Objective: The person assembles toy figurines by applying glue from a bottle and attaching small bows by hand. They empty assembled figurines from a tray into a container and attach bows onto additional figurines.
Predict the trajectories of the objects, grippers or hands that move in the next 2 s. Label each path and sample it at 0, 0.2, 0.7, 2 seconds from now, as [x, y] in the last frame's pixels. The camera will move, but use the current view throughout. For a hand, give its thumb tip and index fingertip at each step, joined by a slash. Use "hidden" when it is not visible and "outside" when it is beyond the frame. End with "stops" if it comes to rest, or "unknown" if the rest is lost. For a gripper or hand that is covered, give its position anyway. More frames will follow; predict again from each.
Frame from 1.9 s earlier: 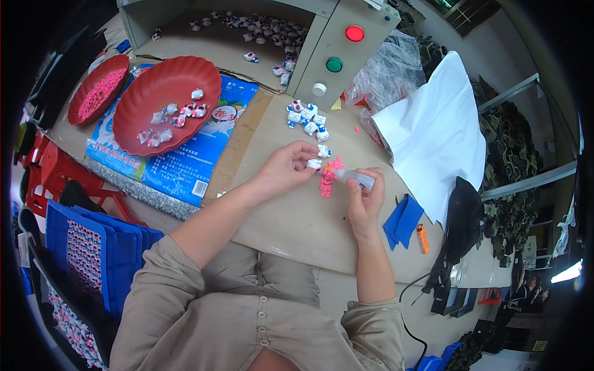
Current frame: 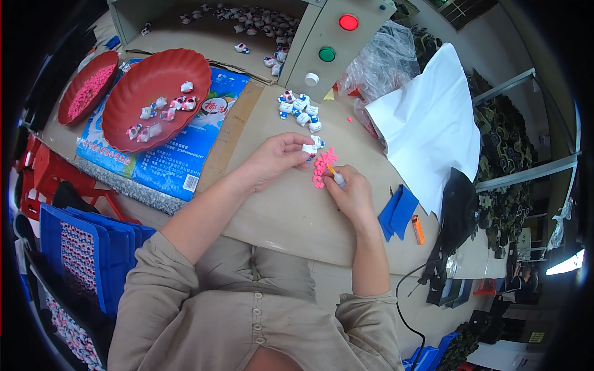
white toy figurine: [309, 150] [310, 152] [313, 160] [313, 163]
small glue bottle with yellow nozzle: [339, 178] [341, 179] [352, 173] [340, 175]
left hand: [309, 156]/[315, 145] [309, 158]/[315, 146] [313, 165]/[321, 155] [312, 166]/[320, 161]
right hand: [328, 181]/[332, 175] [328, 182]/[334, 179] [330, 173]/[331, 170] [320, 171]/[320, 166]

